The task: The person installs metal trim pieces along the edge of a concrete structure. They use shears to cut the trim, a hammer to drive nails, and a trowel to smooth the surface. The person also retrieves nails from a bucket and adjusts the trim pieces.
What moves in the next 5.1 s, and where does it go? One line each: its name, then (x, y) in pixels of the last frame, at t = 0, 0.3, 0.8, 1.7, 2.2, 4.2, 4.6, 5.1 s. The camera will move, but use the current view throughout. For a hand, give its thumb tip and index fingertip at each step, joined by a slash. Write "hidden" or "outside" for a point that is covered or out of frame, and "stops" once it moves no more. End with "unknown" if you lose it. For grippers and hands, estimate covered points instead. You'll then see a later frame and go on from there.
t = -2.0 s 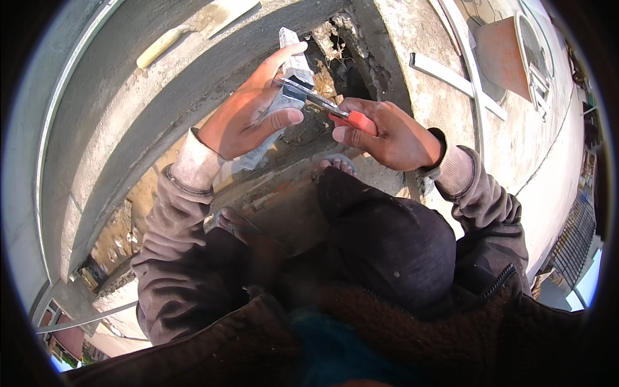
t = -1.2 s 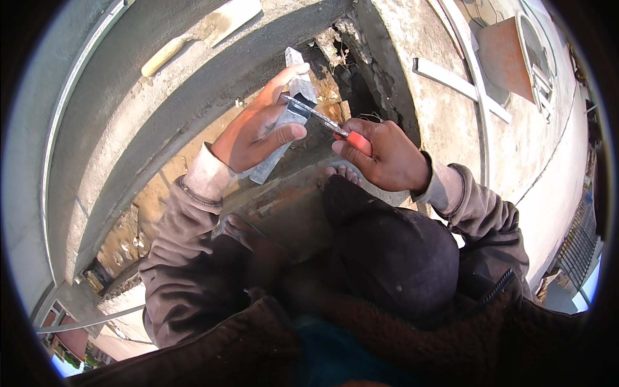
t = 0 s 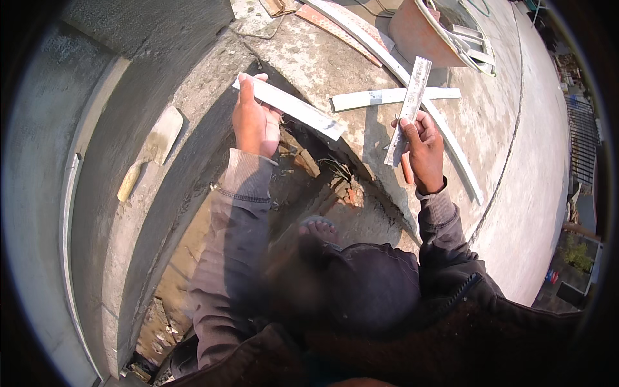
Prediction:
red-handled metal shears: (406, 164) (406, 164) (411, 142) (425, 129) (423, 131) hidden (41, 166) (43, 206)
short metal trim piece: (408, 111) (393, 111) (215, 149) (71, 192) (73, 193) hidden hidden (111, 204)
short metal trim piece: (288, 106) (325, 43) (336, 68) stops
left hand: (241, 76)/(264, 76) (300, 57)/(290, 66) (217, 137)/(223, 136) (77, 187)/(68, 185) (79, 187)/(73, 192) (76, 186)/(67, 185) (60, 196)/(59, 191) (99, 205)/(115, 187)
right hand: (404, 121)/(398, 117) (391, 126)/(384, 117) (406, 179)/(429, 132) (427, 152)/(421, 102) (425, 153)/(423, 113) (67, 137)/(53, 102) unknown

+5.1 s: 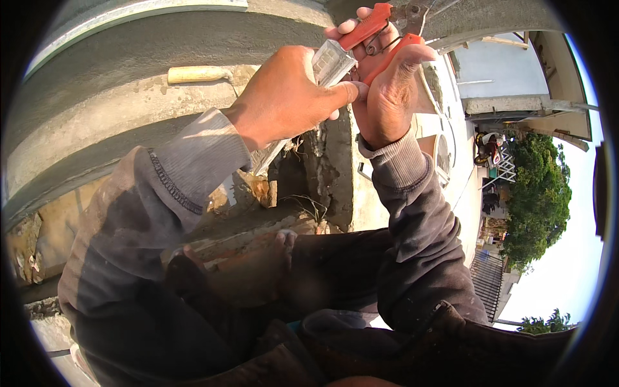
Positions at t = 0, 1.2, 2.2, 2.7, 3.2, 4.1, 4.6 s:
red-handled metal shears: (392, 34) outside outside outside outside (243, 86) (242, 87)
short metal trim piece: (314, 87) hidden hidden hidden hidden (213, 0) outside
left hand: (361, 92)/(341, 91) (168, 4)/(163, 5) (159, 9)/(157, 11) (165, 9)/(158, 11) (178, 8)/(173, 8) (231, 10)/outside (228, 10)/outside
right hand: (421, 40)/(362, 15) outside outside outside outside (231, 84)/(220, 96) (229, 94)/(223, 99)

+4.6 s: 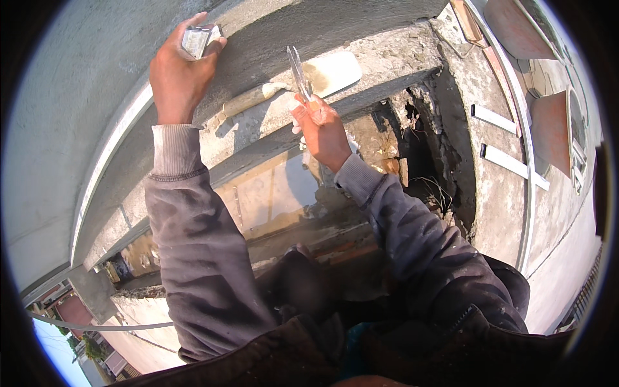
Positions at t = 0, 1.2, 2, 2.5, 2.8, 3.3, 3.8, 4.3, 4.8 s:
red-handled metal shears: (306, 91) hidden outside (246, 1) outside outside outside outside outside
left hand: (224, 39)/(205, 16) (187, 55)/(182, 47) (186, 60)/(183, 62) (184, 60)/(184, 55) (186, 63)/(184, 60) (182, 63)/(182, 59) (179, 65)/(180, 60) (182, 66)/(183, 61) (173, 62)/(172, 56)
right hand: (291, 108)/(294, 109) outside outside outside outside outside outside outside outside

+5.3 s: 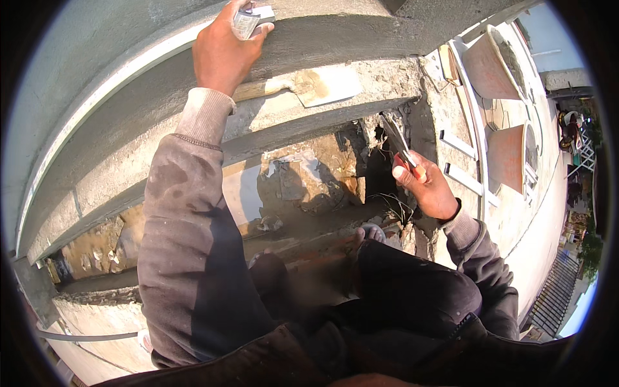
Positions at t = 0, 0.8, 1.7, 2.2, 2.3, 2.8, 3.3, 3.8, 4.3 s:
red-handled metal shears: (404, 153) (375, 183) (435, 182) (467, 216) stops
wooden-handled trowel: (298, 87) (298, 87) (298, 87) (298, 87) (298, 87) (295, 90) (339, 96) (286, 72) (297, 68)
short metal trim piece: (245, 26) (225, 34) (205, 33) (202, 31) (192, 30) (211, 25) (201, 25) stops
left hand: (272, 25)/outside (260, 24)/(245, 6) (235, 20)/(220, 8) (248, 15)/(226, 7) (232, 19)/(211, 13) (241, 27)/(223, 19) stops
right hand: (395, 171)/(395, 170) (367, 195)/(367, 190) (420, 191)/(427, 177) (460, 186)/(474, 176) (407, 178)/(402, 154) (256, 84)/(273, 81) (333, 111)/(333, 96) (287, 81)/(266, 83) (298, 75)/(270, 81)

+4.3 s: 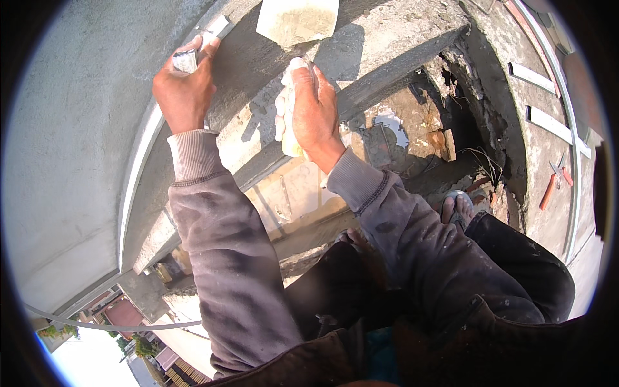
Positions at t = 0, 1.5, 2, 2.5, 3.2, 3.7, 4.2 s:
wooden-handled trowel: (298, 50) (291, 26) (281, 44) (456, 69) (546, 159) (547, 165) (545, 166)
short metal trim piece: (186, 63) (185, 61) (187, 64) (157, 98) outside outside outside
left hand: (217, 43)/(201, 45) (216, 42)/(202, 43) (216, 45)/(201, 46) (145, 55)/(125, 62) outside outside outside
right hand: (295, 61)/(286, 70) (287, 38)/(284, 56) (289, 54)/(300, 55) (504, 99)/(509, 70) (548, 189)/(555, 183) (548, 193)/(554, 187) (547, 193)/(552, 187)

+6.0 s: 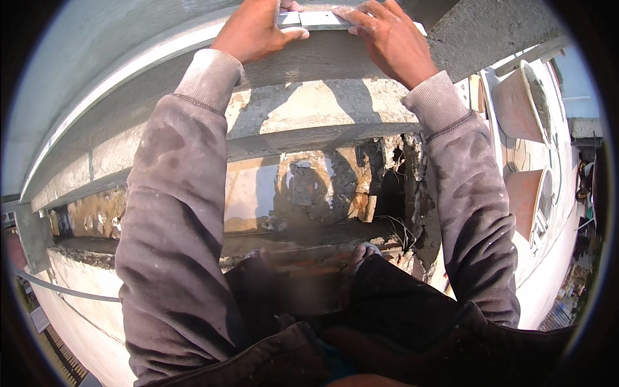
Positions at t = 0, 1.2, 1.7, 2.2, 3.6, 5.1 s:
left hand: (304, 35)/outside (295, 28)/outside (300, 26)/outside (300, 26)/outside (297, 25)/(296, 5) (293, 25)/(288, 12)
right hand: (364, 32)/(357, 20) (370, 26)/(359, 14) (365, 20)/(356, 13) (361, 21)/(352, 14) (351, 22)/(347, 18) (347, 24)/(332, 9)

